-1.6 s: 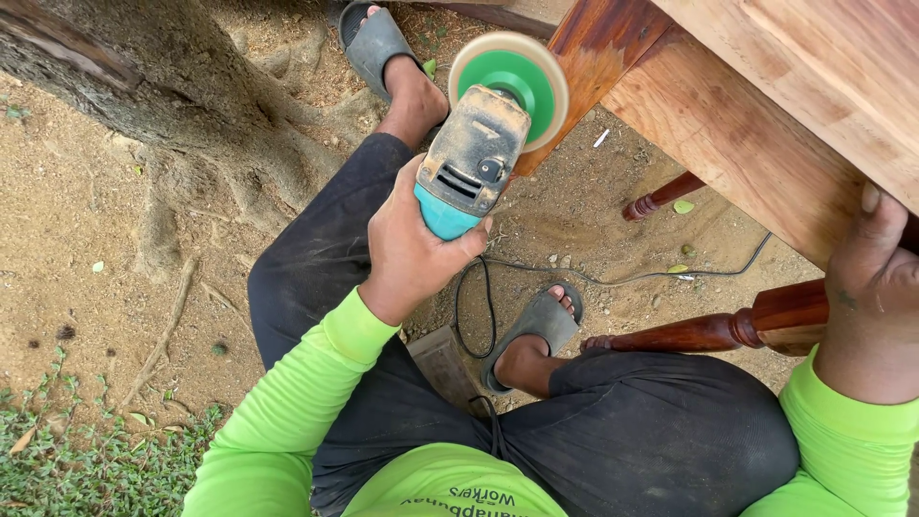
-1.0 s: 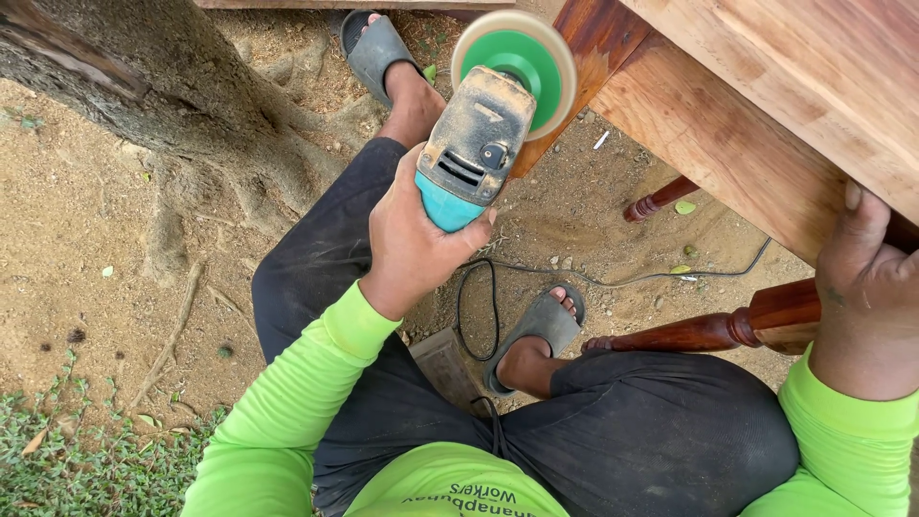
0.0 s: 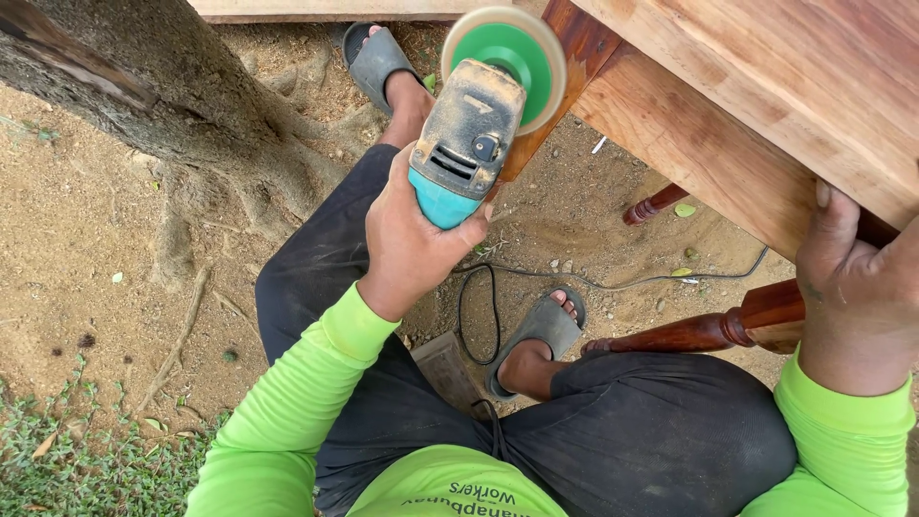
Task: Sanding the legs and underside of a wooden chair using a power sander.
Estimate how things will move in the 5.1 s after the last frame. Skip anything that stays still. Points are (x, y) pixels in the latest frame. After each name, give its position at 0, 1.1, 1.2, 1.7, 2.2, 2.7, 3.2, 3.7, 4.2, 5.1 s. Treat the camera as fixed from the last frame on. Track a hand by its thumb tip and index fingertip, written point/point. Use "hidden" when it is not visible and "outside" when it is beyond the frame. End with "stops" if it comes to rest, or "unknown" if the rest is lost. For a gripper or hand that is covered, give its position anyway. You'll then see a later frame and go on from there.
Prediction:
teal power sander with green disc: (472, 125) (478, 114) (482, 120) (431, 152) (436, 148) (461, 129) (463, 122) (470, 119) (482, 124) (478, 127)
left hand: (489, 209)/(434, 141) (501, 200)/(437, 131) (505, 205)/(444, 135) (476, 227)/(423, 191) (482, 221)/(431, 189) (506, 213)/(449, 177) (511, 207)/(452, 170) (517, 209)/(456, 166) (529, 213)/(465, 167) (523, 210)/(462, 171)
right hand: (821, 166)/(907, 135) (820, 183)/(918, 151) (821, 190)/(917, 148) (811, 201)/(912, 156) (817, 198)/(910, 156) (818, 201)/(915, 157) (808, 201)/(901, 159) (803, 200)/(887, 164) (800, 208)/(877, 169) (799, 208)/(882, 167)

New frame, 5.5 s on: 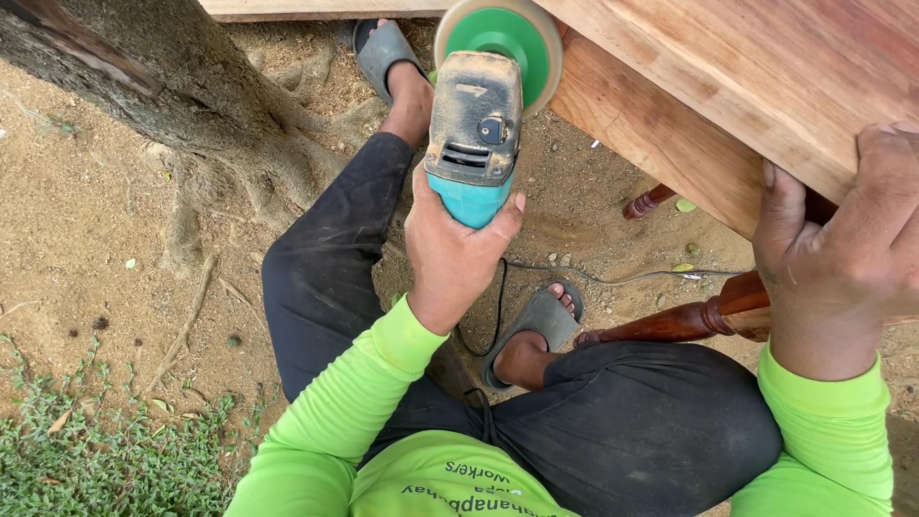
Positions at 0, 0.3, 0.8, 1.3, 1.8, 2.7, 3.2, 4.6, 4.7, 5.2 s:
teal power sander with green disc: (477, 115) (479, 118) (471, 109) (458, 102) (465, 101) (412, 195) (404, 158) (413, 139) (411, 148) (414, 138)
left hand: (522, 199)/(463, 160) (524, 200)/(465, 160) (519, 191)/(461, 153) (518, 182)/(456, 147) (525, 182)/(465, 146) (444, 256)/(403, 217) (440, 224)/(399, 191) (450, 211)/(403, 175) (449, 217)/(401, 182) (453, 210)/(406, 173)
right hand: (790, 197)/(863, 154) (787, 194)/(861, 152) (785, 192)/(859, 151) (782, 195)/(856, 154) (784, 193)/(854, 150) (754, 167)/(837, 121) (759, 160)/(814, 125) (755, 163)/(809, 126) (763, 161)/(809, 127) (758, 163)/(823, 124)

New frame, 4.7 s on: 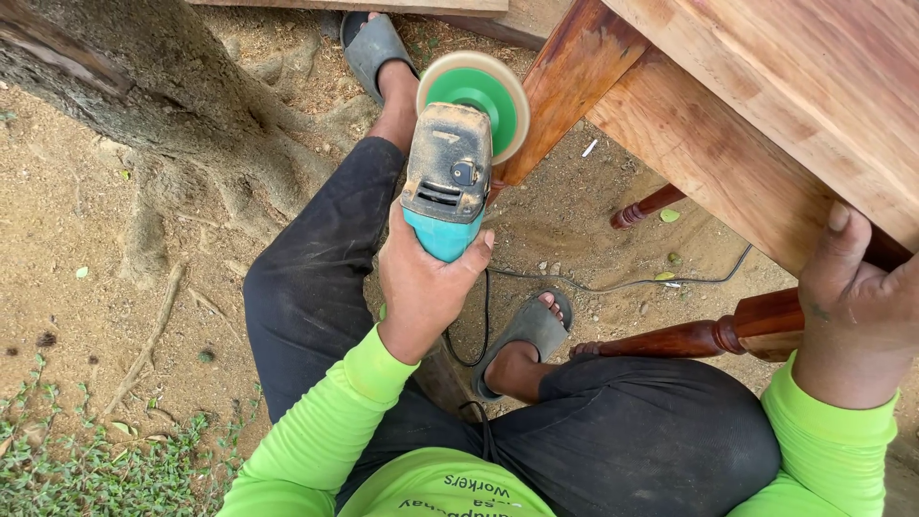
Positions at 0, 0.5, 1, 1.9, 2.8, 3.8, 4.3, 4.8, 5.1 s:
teal power sander with green disc: (451, 161) (457, 152) (468, 131) (477, 115) (516, 131) (428, 224) (443, 269) (436, 261) (456, 249)
left hand: (491, 237)/(437, 197) (497, 230)/(444, 188) (511, 214)/(454, 170) (520, 202)/(465, 159) (548, 221)/(489, 160) (458, 286)/(411, 238) (457, 324)/(411, 268) (457, 315)/(415, 270) (474, 306)/(428, 252)
right hand: (849, 198)/(895, 165) (841, 199)/(911, 163) (836, 191)/(917, 158) (838, 226)/outside (831, 215)/outside (868, 185)/(852, 166) (885, 208)/(841, 201) (881, 217)/(840, 200) (862, 221)/(828, 211)

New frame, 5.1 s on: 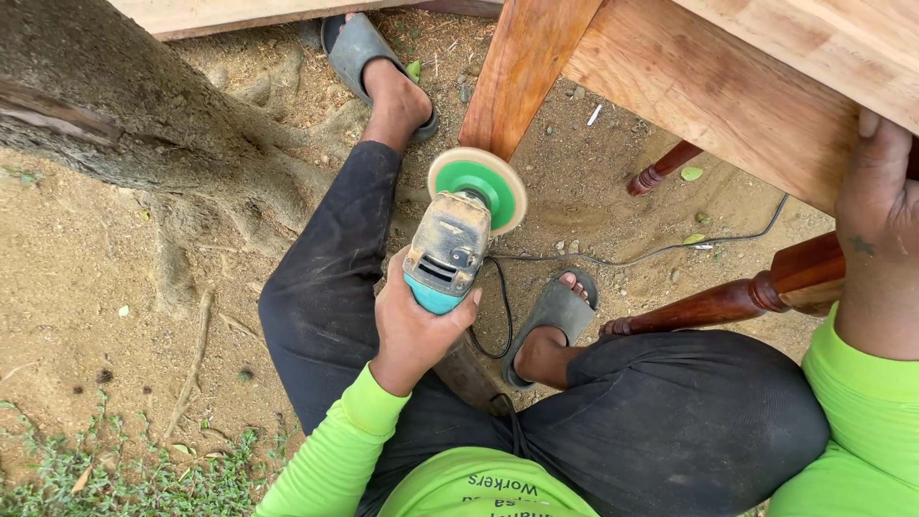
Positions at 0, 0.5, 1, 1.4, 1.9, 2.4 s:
teal power sander with green disc: (452, 237) (459, 206) (443, 164) (423, 152) (425, 160) (424, 160)
left hand: (479, 292)/(425, 245) (479, 263)/(419, 202) (481, 230)/(413, 180) (476, 217)/(412, 184) stops

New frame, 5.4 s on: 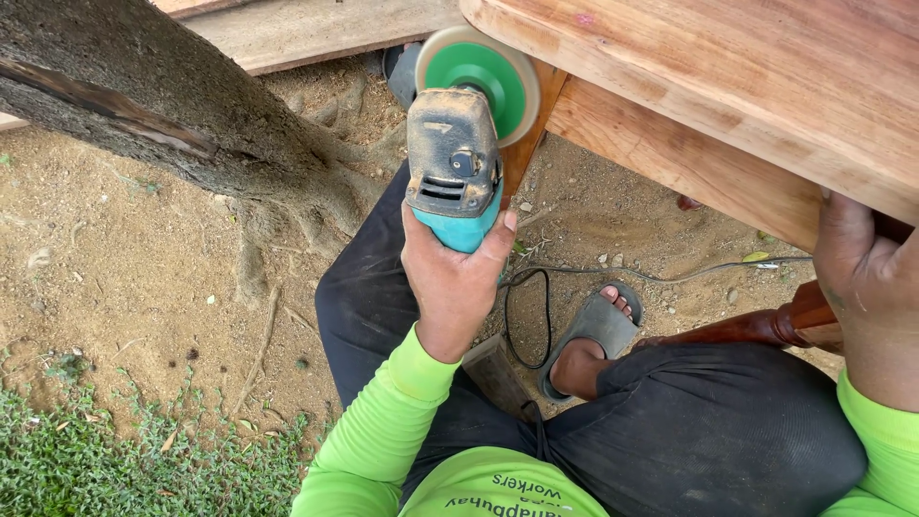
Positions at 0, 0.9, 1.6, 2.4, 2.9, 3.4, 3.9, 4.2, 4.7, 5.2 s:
teal power sander with green disc: (455, 148) (474, 150) (471, 147) (487, 151) (495, 155) (519, 220) (584, 210) stops
left hand: (511, 214)/(455, 184) (530, 218)/(476, 189) (536, 215)/(477, 187) (552, 220)/(490, 185) (555, 226)/(497, 192) (555, 283)/(498, 233) (569, 290)/(522, 204) (566, 284)/(524, 202) (563, 280)/(521, 198) (561, 280)/(518, 196)
right hand: (822, 180)/(872, 138) (814, 181)/(884, 141) (798, 172)/(869, 133) (789, 181)/(892, 126) (793, 207)/(892, 144) (857, 185)/(894, 143) outside (905, 200)/outside (886, 208)/outside (881, 206)/outside

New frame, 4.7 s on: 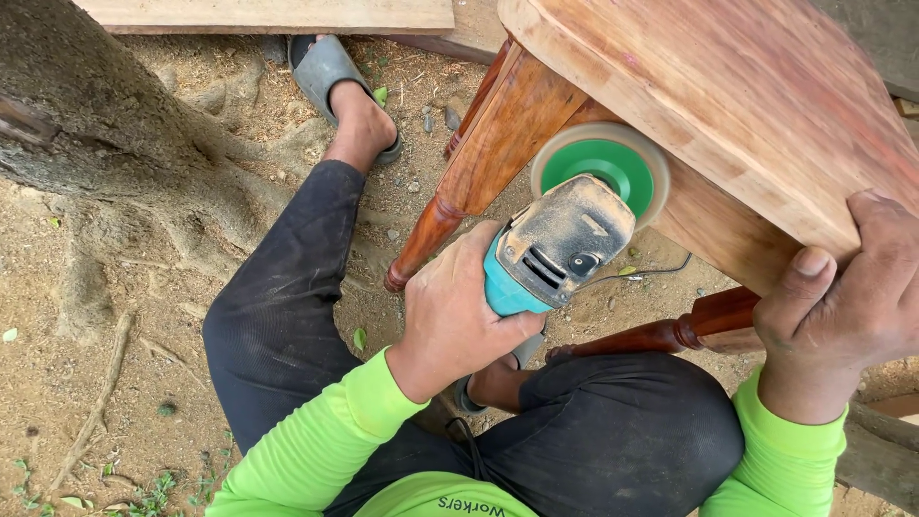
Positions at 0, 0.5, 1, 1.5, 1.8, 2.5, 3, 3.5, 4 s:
teal power sander with green disc: (569, 236) (571, 236) (574, 267) (561, 263) (561, 252) (555, 245) (556, 240) (554, 226) (547, 235)
left hand: (542, 309)/(501, 222) (541, 309)/(500, 221) (538, 335)/(507, 246) (528, 331)/(488, 243) (530, 327)/(488, 234) (530, 321)/(488, 231) (533, 314)/(489, 231) (533, 308)/(485, 219) (531, 316)/(482, 227)
right hand: (828, 260)/(854, 215) (827, 259)/(861, 216) (835, 272)/(864, 223) (831, 269)/(862, 225) (833, 276)/(859, 229) stops

